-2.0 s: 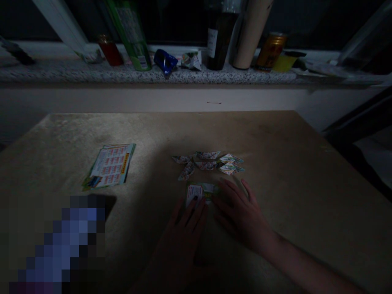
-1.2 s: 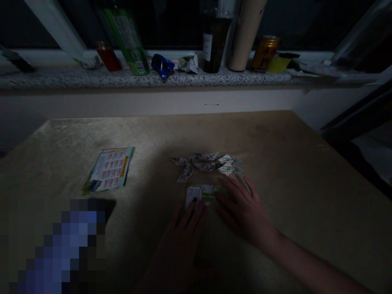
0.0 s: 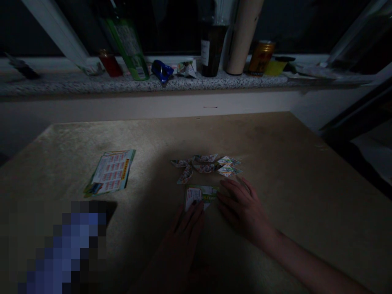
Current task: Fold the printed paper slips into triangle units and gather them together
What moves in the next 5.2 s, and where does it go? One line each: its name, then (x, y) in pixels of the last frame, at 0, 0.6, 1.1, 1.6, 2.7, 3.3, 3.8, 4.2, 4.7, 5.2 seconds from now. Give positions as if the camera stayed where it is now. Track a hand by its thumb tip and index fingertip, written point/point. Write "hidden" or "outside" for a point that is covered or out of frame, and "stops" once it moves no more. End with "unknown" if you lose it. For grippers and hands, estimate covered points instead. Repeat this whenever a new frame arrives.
green and white printed paper slip: (202, 198) (197, 195) (200, 197) (206, 205) (207, 207) (209, 203) stops
left hand: (214, 270)/(208, 214) (206, 242)/(205, 205) (204, 236)/(210, 209) (201, 223)/(208, 213) (195, 220)/(200, 201) (204, 236)/(213, 209) (215, 247)/(218, 209) (214, 247)/(217, 210) (216, 247)/(216, 204) (213, 248)/(213, 202)
right hand: (223, 205)/(216, 196) (218, 218)/(211, 212) (216, 214)/(205, 206) (221, 215)/(215, 215) (220, 204)/(227, 211) (221, 200)/(226, 204) (221, 200)/(226, 204) (222, 201)/(227, 206) (220, 209)/(215, 203) (219, 218)/(209, 201)

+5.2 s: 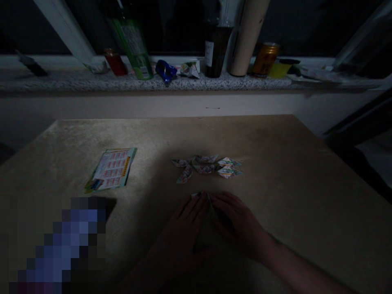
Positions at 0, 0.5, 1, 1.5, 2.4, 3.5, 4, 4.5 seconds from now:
green and white printed paper slip: (206, 203) (203, 210) (202, 209) (201, 211) (202, 212) (202, 207) stops
left hand: (210, 249)/(212, 203) (211, 248)/(205, 199) (196, 226)/(199, 194) (194, 221)/(202, 196) (197, 221)/(204, 196) (204, 244)/(203, 209) stops
right hand: (217, 219)/(207, 201) (216, 232)/(202, 205) (215, 237)/(202, 206) (210, 244)/(201, 204) (208, 241)/(201, 204) (206, 239)/(203, 199) (205, 225)/(204, 193) (209, 223)/(205, 201)

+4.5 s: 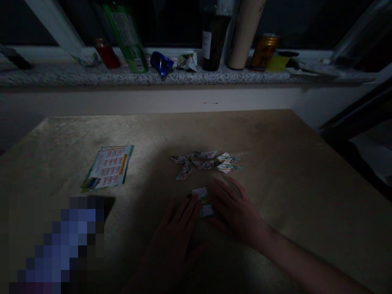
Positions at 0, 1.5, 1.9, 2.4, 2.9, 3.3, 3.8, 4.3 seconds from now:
green and white printed paper slip: (203, 202) (203, 201) (203, 202) (203, 203) (202, 204) (205, 201) (207, 210) (205, 208)
left hand: (205, 241)/(204, 205) (204, 241)/(203, 203) (205, 242)/(203, 204) (200, 246)/(198, 211) (202, 229)/(199, 198) (205, 230)/(209, 198) (200, 219)/(205, 198) (194, 207)/(200, 198)
right hand: (210, 217)/(205, 196) (217, 223)/(211, 217) (212, 220)/(203, 196) (212, 219)/(203, 195) (215, 211)/(203, 199) (215, 216)/(204, 203) (214, 225)/(207, 206) (212, 219)/(208, 208)

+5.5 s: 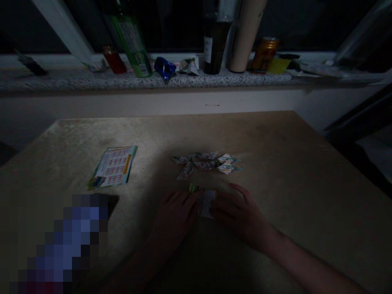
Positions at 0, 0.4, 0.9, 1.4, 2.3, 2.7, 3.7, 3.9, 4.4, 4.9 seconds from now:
green and white printed paper slip: (205, 201) (205, 202) (207, 192) (207, 193) (204, 190) stops
left hand: (196, 203)/(202, 194) (191, 204)/(201, 191) (211, 238)/(211, 203) unknown
right hand: (217, 216)/(212, 215) (219, 214)/(213, 212) (222, 207)/(215, 205) (224, 208)/(216, 196) (209, 186)/(216, 187) (214, 188)/(218, 193) (214, 188)/(214, 189) stops

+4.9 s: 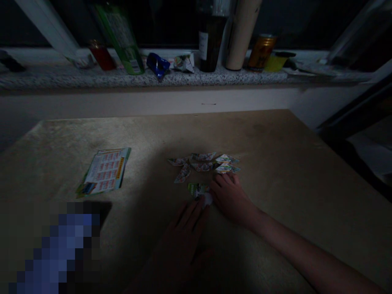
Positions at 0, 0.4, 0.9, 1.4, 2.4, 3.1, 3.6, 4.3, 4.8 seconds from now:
left hand: (208, 246)/(211, 209) (206, 252)/(209, 211) (210, 253)/(211, 208) (213, 254)/(211, 209) (211, 251)/(211, 208) (213, 252)/(211, 208) (211, 251)/(212, 208) (209, 253)/(209, 212) (208, 253)/(209, 214)
right hand: (212, 190)/(211, 190) (212, 191)/(211, 190) (212, 191)/(211, 190) (214, 197)/(210, 192) (221, 207)/(215, 199) (225, 203)/(220, 195) (216, 218)/(208, 200) (215, 226)/(203, 209) (215, 230)/(203, 208)

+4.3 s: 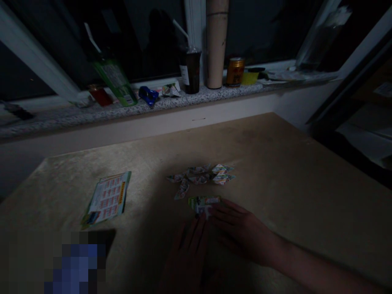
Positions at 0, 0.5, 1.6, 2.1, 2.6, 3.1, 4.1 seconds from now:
green and white printed paper slip: (205, 205) (205, 206) (207, 217) (205, 224) (206, 218) (206, 217) (209, 217)
left hand: (218, 269)/(212, 225) (217, 269)/(212, 227) (209, 254)/(201, 216) (201, 240)/(207, 215) (185, 228)/(201, 212) (198, 232)/(206, 214) (204, 217)/(205, 215)
right hand: (219, 238)/(205, 222) (220, 242)/(205, 221) (220, 255)/(208, 244) (223, 235)/(208, 223) (221, 227)/(212, 220) (220, 226)/(211, 216) (217, 219)/(219, 215)

